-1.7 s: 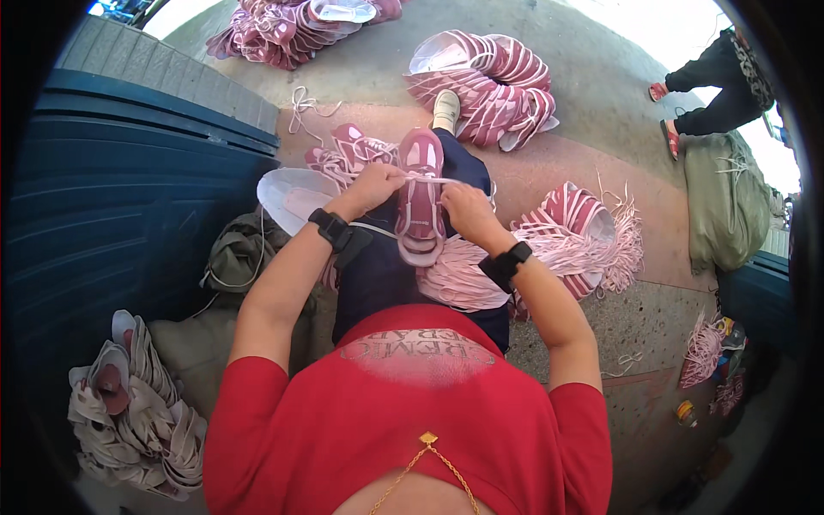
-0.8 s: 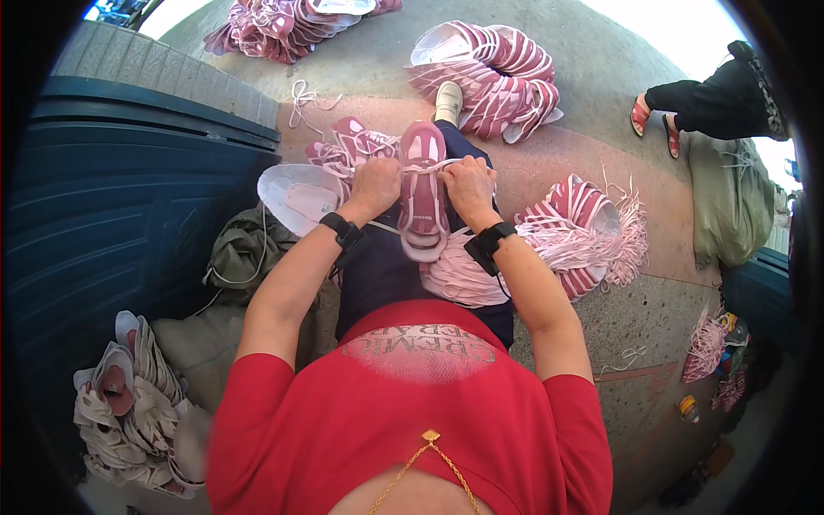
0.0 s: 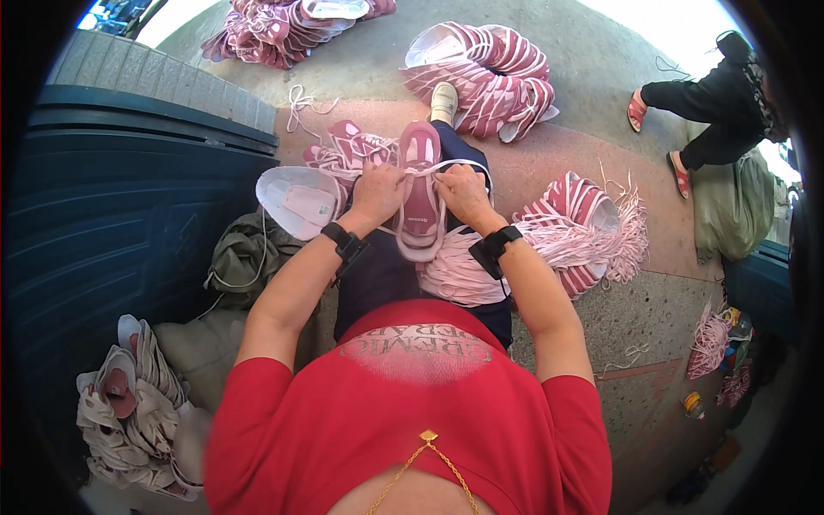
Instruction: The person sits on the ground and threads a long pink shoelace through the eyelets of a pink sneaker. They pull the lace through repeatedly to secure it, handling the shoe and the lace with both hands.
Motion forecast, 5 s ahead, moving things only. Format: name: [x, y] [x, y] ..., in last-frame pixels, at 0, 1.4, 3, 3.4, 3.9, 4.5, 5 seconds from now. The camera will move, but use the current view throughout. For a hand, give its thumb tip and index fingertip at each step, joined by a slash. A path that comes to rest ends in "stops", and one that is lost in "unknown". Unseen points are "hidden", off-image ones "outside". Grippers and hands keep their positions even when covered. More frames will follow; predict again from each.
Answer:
long pink shoelace: [421, 170] [456, 179] [431, 174] [419, 177] stops
left hand: [406, 182]/[401, 176] [412, 170]/[410, 166] [301, 70]/[304, 86] [165, 147]/[162, 154] [401, 181]/[405, 185] [390, 189]/[391, 196] [394, 176]/[388, 180]

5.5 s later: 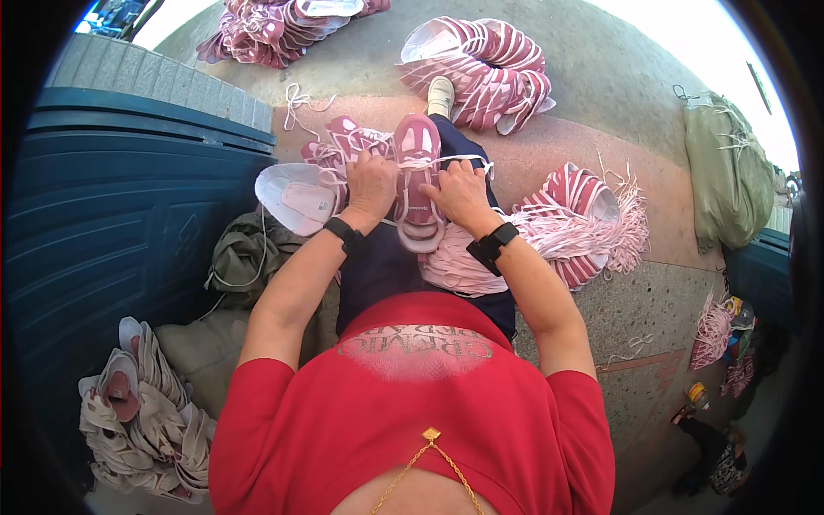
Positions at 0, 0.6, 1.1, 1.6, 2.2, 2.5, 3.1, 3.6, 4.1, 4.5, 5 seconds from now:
long pink shoelace: [418, 162] [436, 165] [429, 156] [452, 172] [418, 157] [414, 170] [437, 165] [419, 177] [420, 172] stops
left hand: [402, 173]/[391, 173] [433, 156]/[433, 137] [439, 133]/[441, 131] [406, 159]/[408, 154] [387, 161]/[385, 160] [374, 156]/[371, 155] [457, 151]/[460, 151] [188, 117]/[183, 129] [401, 182]/[401, 185] [391, 177]/[388, 178] [409, 185]/[398, 178]
right hand: [428, 185]/[443, 183] [435, 180]/[435, 177] [440, 165]/[437, 160] unknown

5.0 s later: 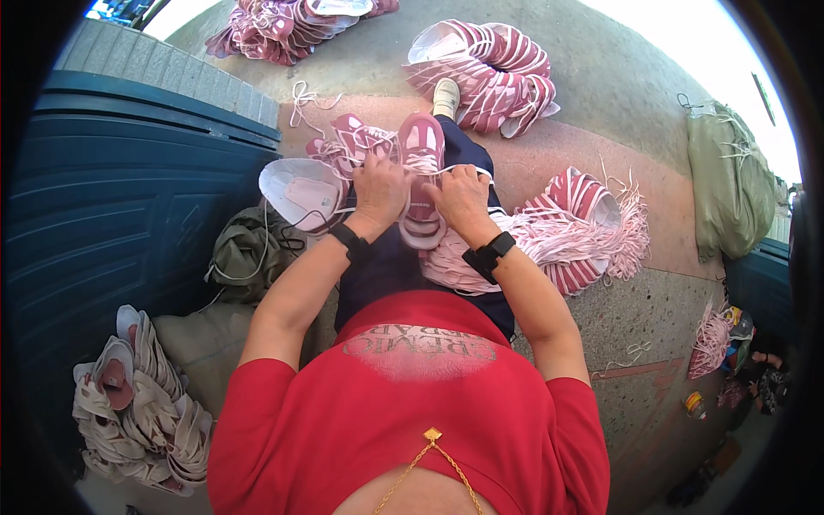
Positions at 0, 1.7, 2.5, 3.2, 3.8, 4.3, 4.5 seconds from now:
long pink shoelace: [424, 166] [446, 182] [412, 162] [420, 181] [420, 168] [429, 172] [429, 172]
left hand: [411, 181]/[401, 175] [419, 168]/[416, 161] [367, 163]/[365, 160] [365, 96]/[367, 126] [293, 118]/[299, 111] [417, 181]/[413, 178] [409, 180]/[409, 177]
right hand: [435, 184]/[445, 181] [692, 97]/[685, 97] [416, 166]/[422, 169] unknown

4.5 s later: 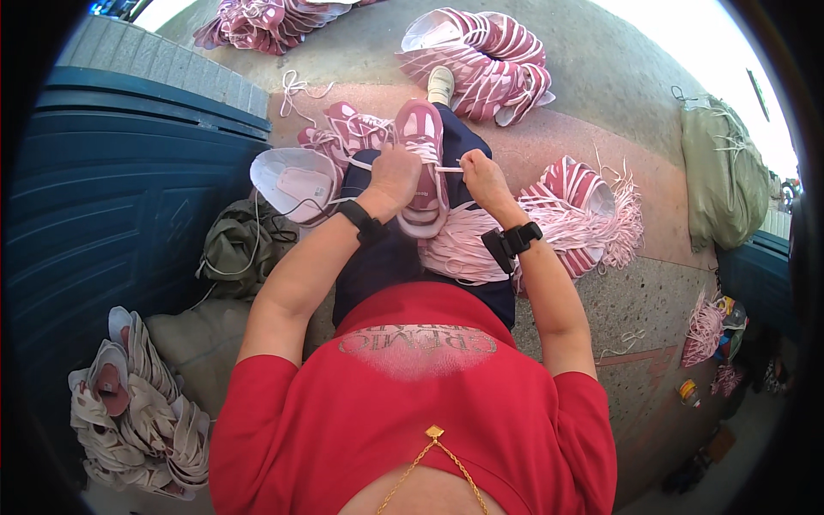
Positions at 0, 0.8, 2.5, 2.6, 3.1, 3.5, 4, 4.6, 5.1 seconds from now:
left hand: [409, 169]/[409, 166] [414, 163]/[414, 157] [421, 194]/[421, 188] [421, 193]/[422, 186] [409, 165]/[413, 147] [412, 166]/[422, 144] [227, 171]/[225, 171] [345, 147]/[346, 143] [376, 179]/[374, 174]
right hand: [463, 160]/[466, 162] [436, 171]/[435, 165] [422, 172]/[419, 163] [420, 174]/[415, 165] [425, 165]/[422, 154] [421, 165]/[420, 154] [592, 201]/[587, 196] [471, 160]/[471, 151] [446, 188]/[451, 190]

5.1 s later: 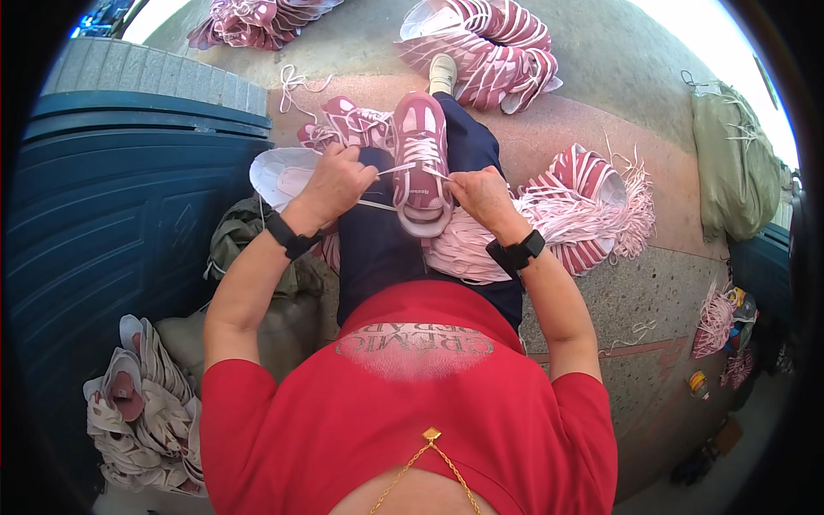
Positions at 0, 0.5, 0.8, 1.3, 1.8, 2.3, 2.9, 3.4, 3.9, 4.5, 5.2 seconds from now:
left hand: [374, 180]/[371, 175] [375, 169]/[374, 161] [387, 168]/[386, 160] [428, 164]/[425, 160] [424, 156]/[422, 153] [392, 172]/[387, 162] [296, 133]/[302, 127] [320, 174]/[322, 175] [364, 167]/[357, 169] [121, 117]/[127, 111] [394, 177]/[395, 176]
right hand: [448, 186]/[454, 187] [437, 164]/[437, 157] [430, 163]/[420, 152] [439, 162]/[437, 150] [429, 152]/[426, 145] [433, 163]/[432, 147] [475, 144]/[474, 132] [535, 135]/[529, 136] [505, 172]/[512, 162] [473, 166]/[470, 163] [456, 168]/[454, 162]

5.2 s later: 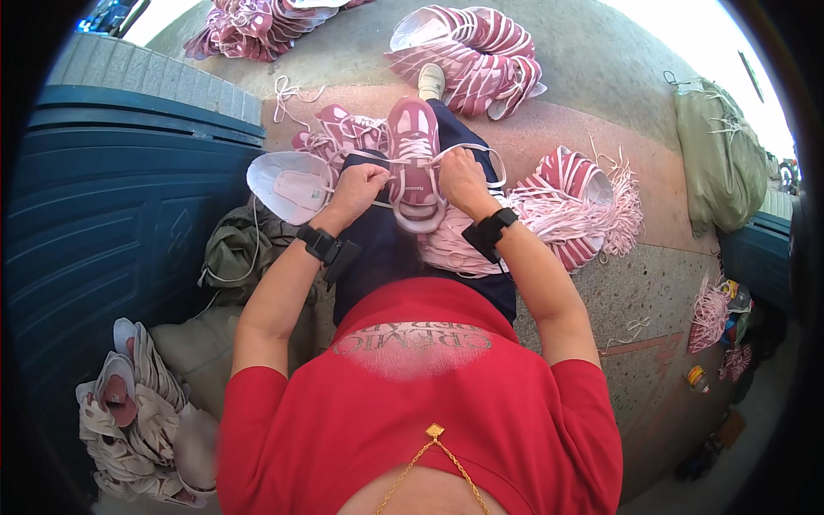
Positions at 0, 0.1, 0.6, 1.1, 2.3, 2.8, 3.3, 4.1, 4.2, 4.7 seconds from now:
long pink shoelace: [415, 154] [414, 154] [415, 154] [415, 154] [447, 162] [414, 153] [406, 158] [414, 157] stops
left hand: [387, 176]/[388, 176] [384, 172]/[385, 172] [399, 169]/[393, 167] [395, 179]/[390, 172] [435, 138]/[435, 132] [380, 161]/[385, 154] [356, 149]/[353, 152] [236, 64]/[245, 65] [232, 89]/[237, 90] [394, 174]/[394, 182]

